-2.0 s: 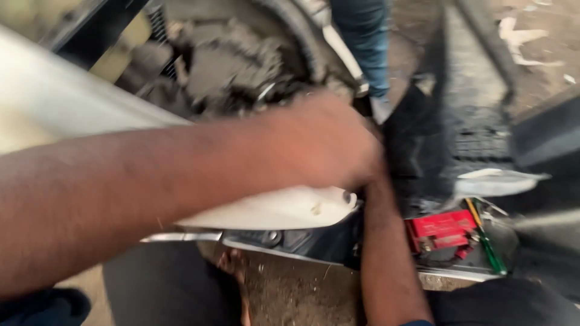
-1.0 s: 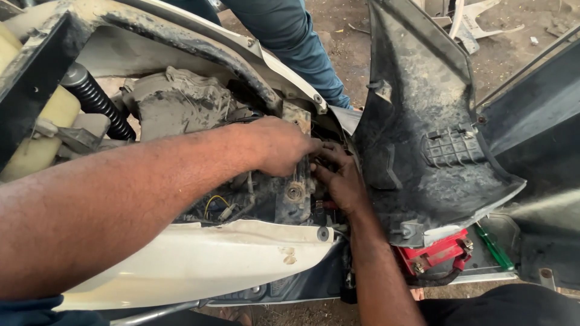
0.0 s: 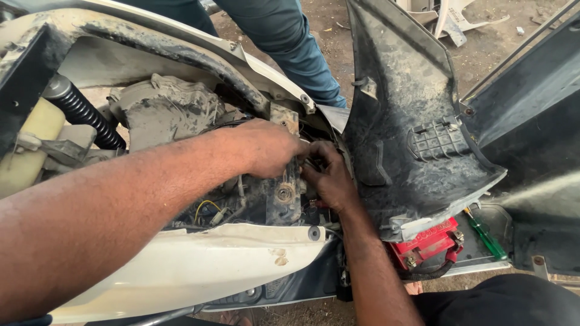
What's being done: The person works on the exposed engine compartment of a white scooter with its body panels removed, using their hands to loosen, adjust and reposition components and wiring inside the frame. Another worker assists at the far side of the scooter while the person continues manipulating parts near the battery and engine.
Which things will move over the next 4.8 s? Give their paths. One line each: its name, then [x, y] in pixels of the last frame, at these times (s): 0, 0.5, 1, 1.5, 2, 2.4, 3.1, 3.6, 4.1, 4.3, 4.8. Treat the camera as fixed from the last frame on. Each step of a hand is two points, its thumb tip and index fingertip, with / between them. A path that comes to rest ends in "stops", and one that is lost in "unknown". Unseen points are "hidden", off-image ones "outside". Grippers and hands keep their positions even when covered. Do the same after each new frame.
left hand: [272, 163]/[313, 150] [276, 164]/[316, 145] [277, 160]/[310, 150] [280, 138]/[284, 123] [276, 143]/[270, 122] [273, 137]/[269, 118] [282, 139]/[275, 120] [289, 144]/[275, 119] [294, 150]/[282, 121] [293, 152]/[281, 119] [280, 152]/[275, 126]

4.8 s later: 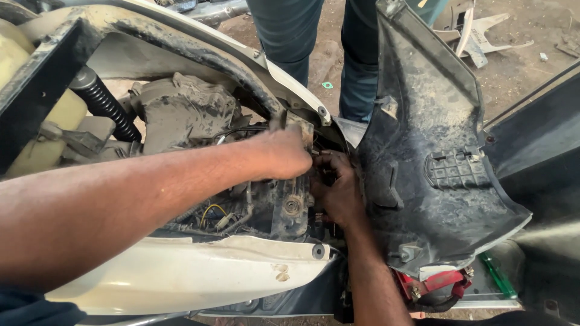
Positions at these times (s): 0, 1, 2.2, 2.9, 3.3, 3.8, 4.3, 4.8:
left hand: [295, 162]/[291, 134] [295, 175]/[323, 162] [292, 176]/[327, 167] [290, 177]/[308, 174] [288, 176]/[309, 170] [293, 157]/[289, 136] [290, 158]/[283, 133] [284, 154]/[278, 137]

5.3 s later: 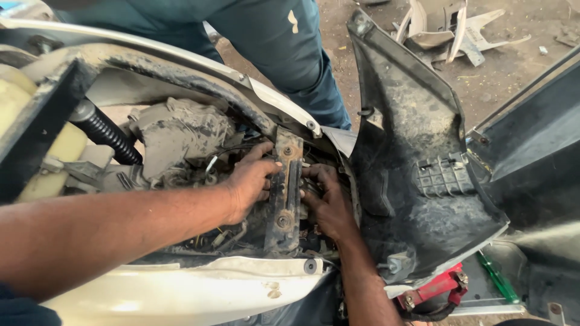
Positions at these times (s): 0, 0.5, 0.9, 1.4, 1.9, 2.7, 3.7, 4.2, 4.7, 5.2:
left hand: [279, 166]/[276, 144] [285, 156]/[275, 137] [282, 149]/[272, 140] [277, 144]/[272, 139] [290, 152]/[271, 139] [283, 146]/[270, 140] [287, 149]/[276, 143] [278, 174]/[272, 148] [283, 193]/[304, 183] [280, 191]/[298, 183]

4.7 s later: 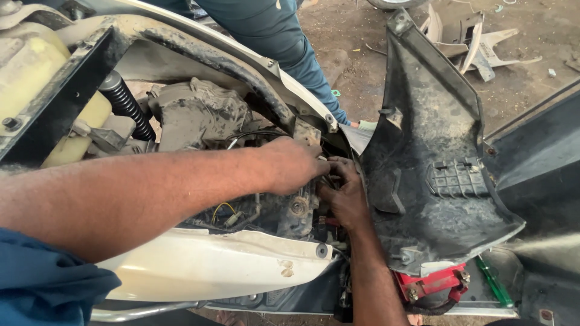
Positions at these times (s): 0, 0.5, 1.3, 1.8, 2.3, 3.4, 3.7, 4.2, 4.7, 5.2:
left hand: [301, 179]/[321, 173] [298, 177]/[315, 172] [301, 181]/[311, 174] [301, 180]/[309, 175] [301, 179]/[314, 174] [294, 148]/[292, 133] [295, 145]/[294, 132] [295, 140]/[292, 129] [298, 142]/[295, 131] [298, 144]/[299, 135]

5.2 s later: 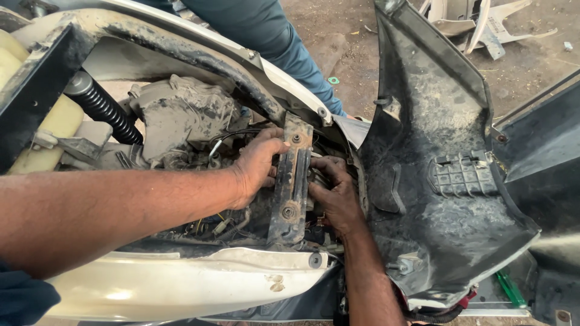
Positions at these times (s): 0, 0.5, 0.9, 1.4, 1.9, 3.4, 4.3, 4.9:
left hand: [286, 147]/[288, 134] [286, 142]/[292, 138] [285, 153]/[289, 141] [288, 189]/[308, 182] [289, 187]/[321, 168] [299, 149]/[294, 145] [284, 151]/[286, 137] [281, 152]/[285, 142]

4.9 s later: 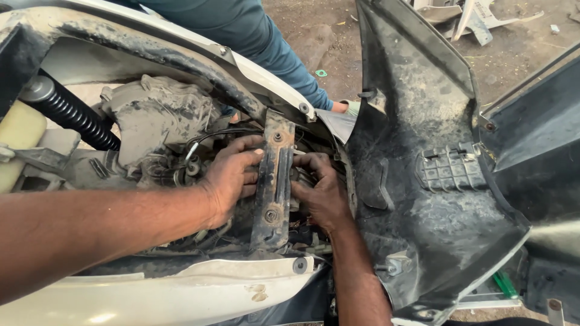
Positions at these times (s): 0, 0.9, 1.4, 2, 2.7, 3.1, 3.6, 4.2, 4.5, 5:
left hand: [261, 152]/[267, 142] [267, 145]/[267, 141] [273, 139]/[267, 133] [268, 133]/[245, 122] [272, 135]/[251, 125] [271, 136]/[252, 126] [270, 135]/[255, 126] [268, 135]/[254, 124] [274, 157]/[247, 160] outside
right hand: [288, 186]/[292, 166] [284, 185]/[293, 170] [288, 187]/[292, 166] [290, 180]/[292, 163] [283, 183]/[291, 165] [289, 185]/[292, 163] [297, 181]/[296, 166] [305, 180]/[296, 167] [309, 186]/[300, 173] [319, 189]/[313, 174]

